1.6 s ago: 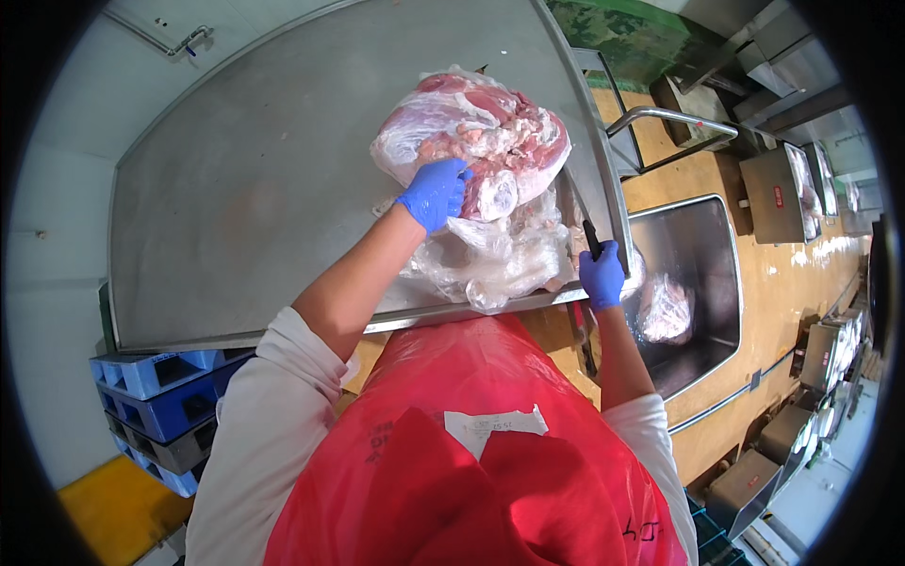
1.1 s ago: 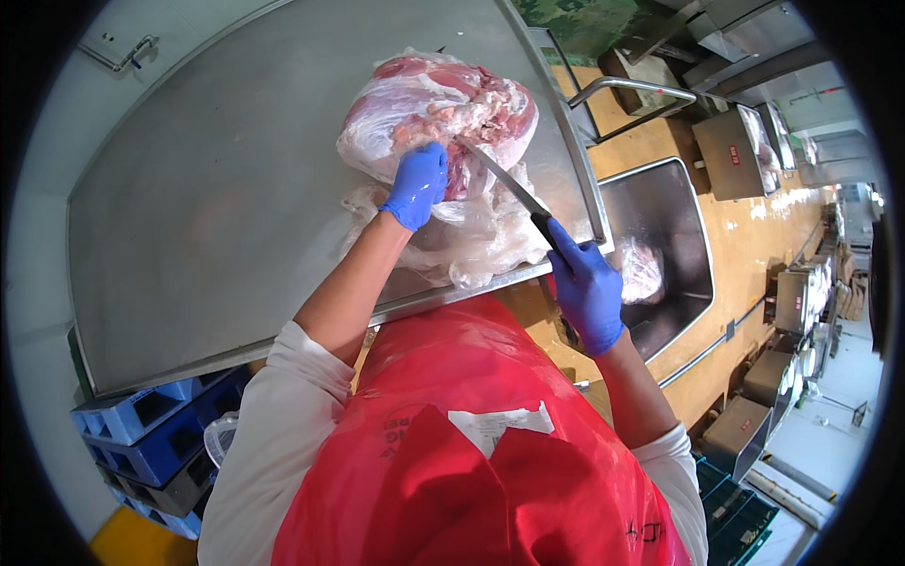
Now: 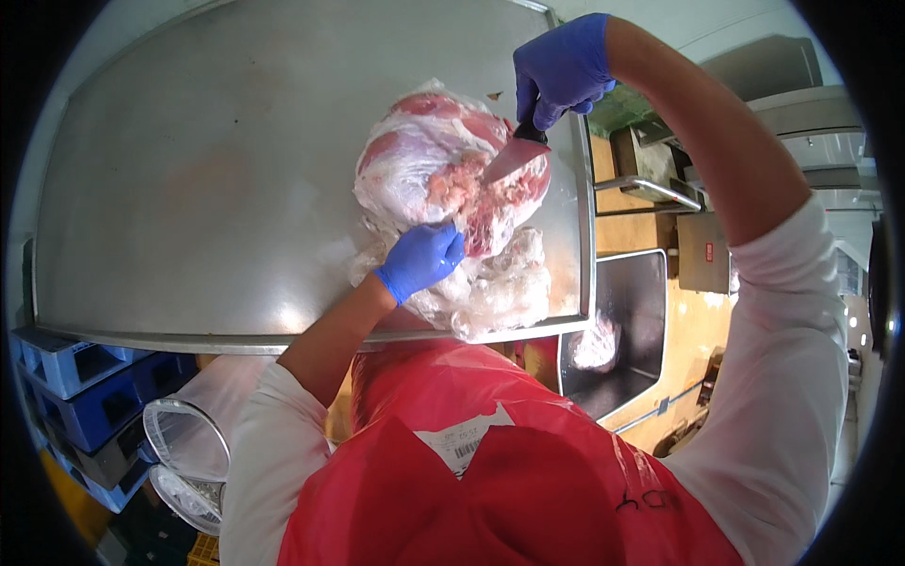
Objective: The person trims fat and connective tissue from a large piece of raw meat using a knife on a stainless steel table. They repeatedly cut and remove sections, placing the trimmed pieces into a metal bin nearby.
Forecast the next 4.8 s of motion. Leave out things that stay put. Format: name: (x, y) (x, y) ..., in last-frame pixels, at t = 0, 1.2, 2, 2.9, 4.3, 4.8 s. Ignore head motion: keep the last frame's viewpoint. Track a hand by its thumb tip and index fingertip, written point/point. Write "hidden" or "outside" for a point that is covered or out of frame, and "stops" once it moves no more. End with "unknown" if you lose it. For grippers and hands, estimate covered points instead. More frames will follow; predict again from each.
black-handled knife: (518, 150) (559, 261) (523, 251) (518, 200) (538, 235) (558, 275)
large piece of raw meat: (451, 170) (485, 177) (471, 158) (468, 162) (488, 162) (474, 156)
crumpled clear plastic wrap: (431, 293) (427, 281) (432, 278) (401, 254) (433, 277) (430, 276)
left hand: (461, 240)/(450, 243) (455, 179)/(455, 193) (445, 202)/(443, 210) (471, 228)/(463, 227) (436, 191)/(431, 192) (469, 192)/(458, 177)
right hand: (550, 128)/(533, 121) (585, 302)/(585, 277) (535, 294)/(541, 264) (571, 234)/(546, 208) (571, 279)/(573, 261) (582, 326)/(589, 306)

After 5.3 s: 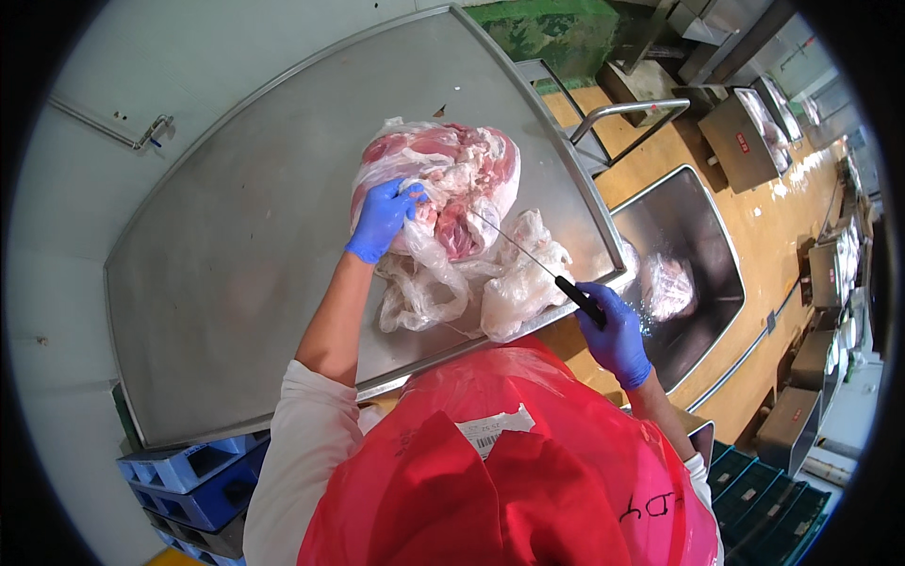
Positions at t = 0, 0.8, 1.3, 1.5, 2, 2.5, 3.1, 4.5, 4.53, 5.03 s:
black-handled knife: (544, 267) (479, 177) (504, 225) (505, 227) (520, 227) (489, 207) (549, 253) (552, 206) (552, 203) (541, 237)
large piece of raw meat: (440, 187) (453, 191) (452, 200) (453, 202) (453, 194) (463, 195) (448, 174) (447, 220) (448, 219) (455, 217)
crumpled clear plastic wrap: (420, 284) (402, 257) (382, 259) (379, 263) (388, 263) (406, 266) (409, 276) (433, 246) stops
left hand: (418, 192)/(421, 194) (390, 153)/(387, 139) (374, 150)/(377, 169) (372, 154)/(376, 173) (368, 159)/(370, 174) (381, 187)/(387, 194) (387, 191)/(387, 185) (399, 228)/(374, 194) (400, 229)/(375, 195) (416, 230)/(382, 198)
right hand: (581, 314)/(581, 287) (517, 166)/(515, 164) (544, 254)/(535, 223) (544, 258)/(536, 226) (566, 262)/(558, 229) (541, 232)/(539, 224) (561, 303)/(568, 268) (598, 212)/(587, 207) (595, 208)/(584, 204) (567, 266)/(562, 235)

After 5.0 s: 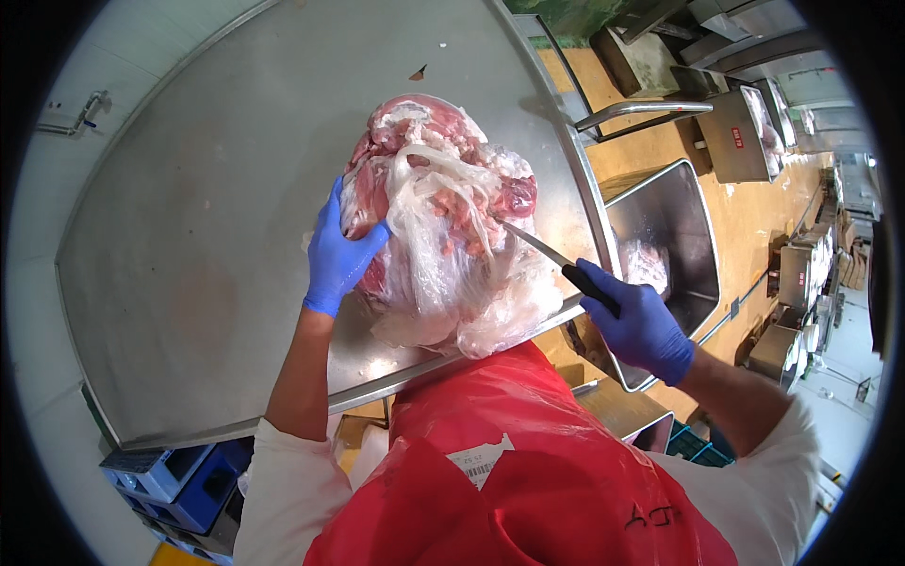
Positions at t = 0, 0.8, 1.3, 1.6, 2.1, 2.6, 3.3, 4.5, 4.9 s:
black-handled knife: (557, 259) (561, 256) (536, 257) (531, 251) (517, 259) (578, 287) (569, 250) (562, 279) (583, 238)
large piece of raw meat: (437, 209) (424, 200) (416, 203) (416, 186) (410, 196) (430, 213) (447, 219) (447, 225) (452, 219)
left hand: (386, 226)/(340, 181) (358, 190)/(335, 171) (361, 180)/(336, 162) (366, 169)/(326, 145) (355, 167)/(334, 152) (371, 182)/(349, 163) (398, 190)/(363, 162) (396, 223)/(339, 187) (423, 223)/(351, 203)
right hand: (587, 303)/(584, 260) (589, 290)/(606, 281) (559, 294)/(579, 292) (550, 285)/(570, 284) (538, 295)/(553, 294) (613, 330)/(611, 313) (611, 270)/(641, 304) (582, 320)/(595, 321) (620, 268)/(622, 268)

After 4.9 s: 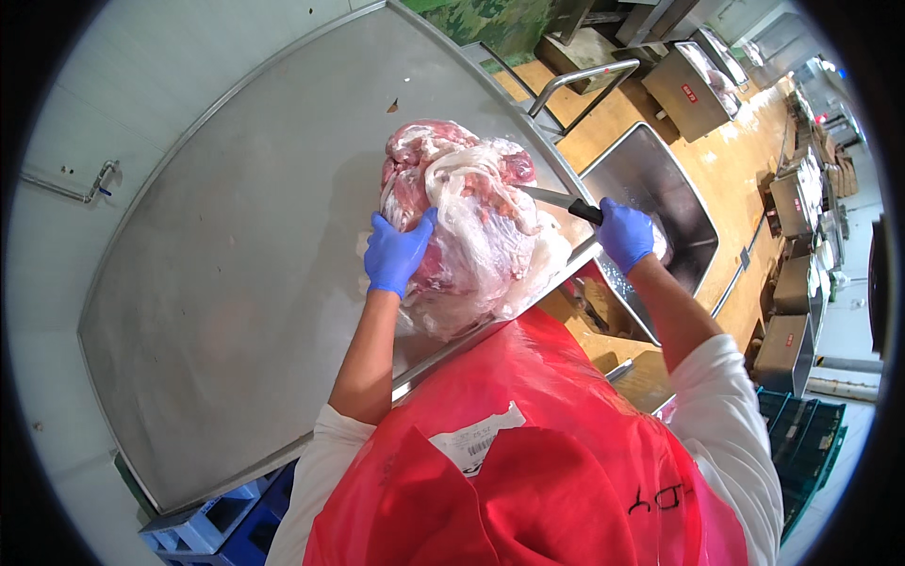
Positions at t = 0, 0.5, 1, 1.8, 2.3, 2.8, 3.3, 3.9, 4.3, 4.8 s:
black-handled knife: (564, 202) (546, 204) (555, 236) (567, 216) (564, 223) (558, 246) (560, 247) (548, 202) (539, 221) (564, 204)
large piece of raw meat: (457, 211) (446, 195) (447, 217) (463, 204) (457, 211) (477, 204) (463, 210) (466, 202) (458, 201) (425, 222)
crumpled clear plastic wrap: (457, 246) (457, 246) (457, 246) (457, 246) (457, 246) (457, 246) (466, 279) (488, 264) (470, 261) (406, 252)
left hand: (435, 215)/(373, 217) (399, 198)/(367, 203) (394, 199)/(365, 215) (413, 194)/(370, 215) (407, 211)/(371, 219) (480, 173)/(462, 137) (455, 182)/(453, 179) (467, 179)/(463, 188) (452, 185)/(452, 189) (367, 176)/(361, 176)
right hand: (601, 217)/(603, 217) (564, 230)/(576, 231) (571, 273)/(588, 274) (590, 261)/(602, 263) (583, 268)/(600, 271) (584, 288)/(585, 286) (590, 279)/(585, 271) (576, 217)/(583, 218) (573, 237)/(574, 232) (604, 223)/(602, 213)

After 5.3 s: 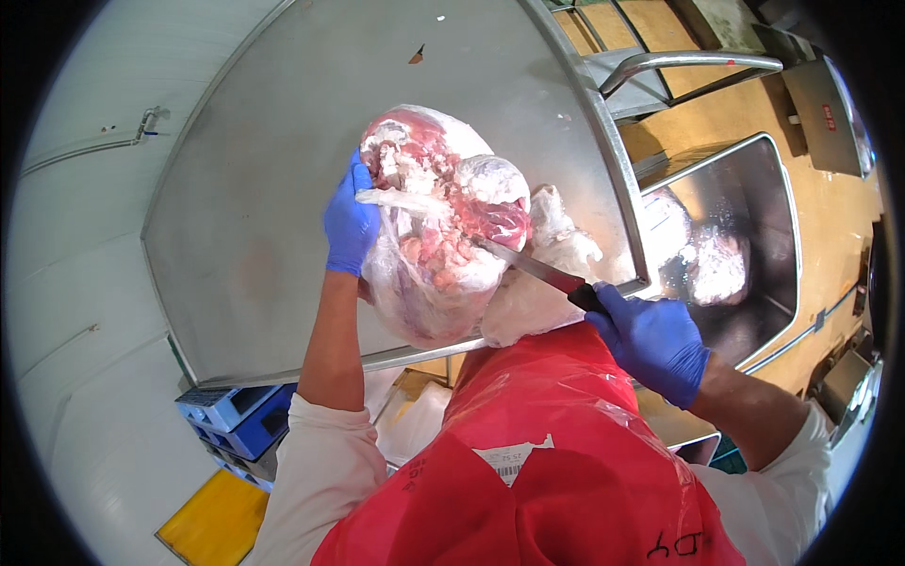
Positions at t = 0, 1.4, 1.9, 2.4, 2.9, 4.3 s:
black-handled knife: (550, 276) (542, 266) (541, 275) (545, 260) (560, 264) (520, 256)
left hand: (359, 166)/(360, 156) (354, 170)/(356, 162) (349, 163)/(353, 161) (350, 169)/(362, 178) (337, 169)/(359, 181) (329, 154)/(350, 157)
right hand: (596, 320)/(607, 301) (581, 305)/(608, 302) (561, 305)/(589, 301) (585, 299)/(618, 288) (589, 303)/(616, 289) (536, 293)/(562, 290)

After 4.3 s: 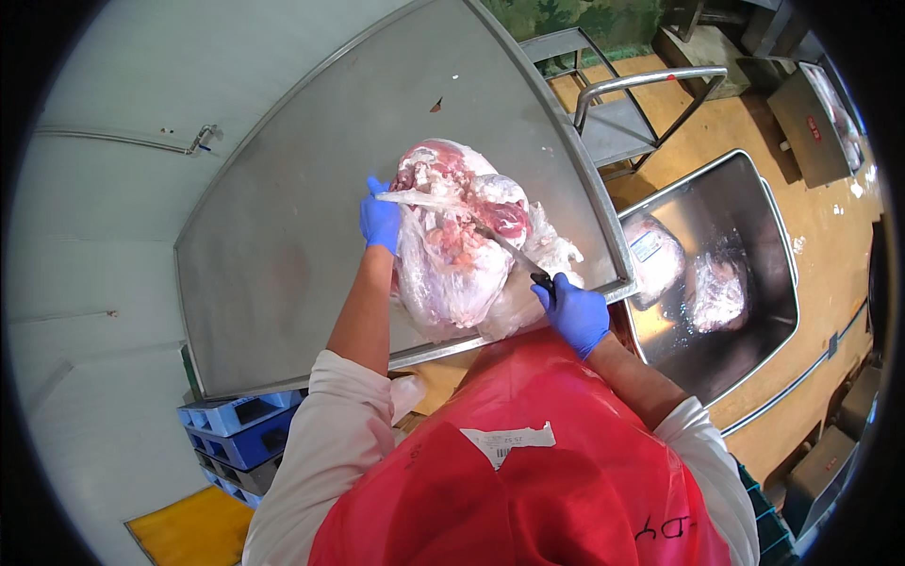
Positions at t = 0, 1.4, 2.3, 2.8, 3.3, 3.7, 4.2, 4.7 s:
black-handled knife: (523, 262) (557, 260) (568, 292) (593, 233) (526, 257) (531, 272) (549, 265) (524, 244)
large piece of raw meat: (457, 229) (450, 234) (435, 207) (431, 221) (430, 216) (430, 216) (433, 212) (438, 191)
crumpled clear plastic wrap: (419, 270) (422, 267) (490, 302) (489, 317) (450, 328) (418, 325) (404, 313) (404, 313)
left hand: (375, 177)/(389, 185) (374, 175)/(399, 186) (496, 230)/(495, 216) (469, 301)/(473, 290) (434, 291)/(428, 304) (388, 274)/(392, 281) (433, 240)/(377, 234) (397, 217)/(374, 196)
right hand: (536, 291)/(558, 291) (566, 301)/(575, 295) (590, 334)/(602, 317) (619, 300)/(627, 274) (572, 298)/(571, 265) (573, 321)/(578, 293) (590, 338)/(598, 313) (582, 278)/(562, 245)

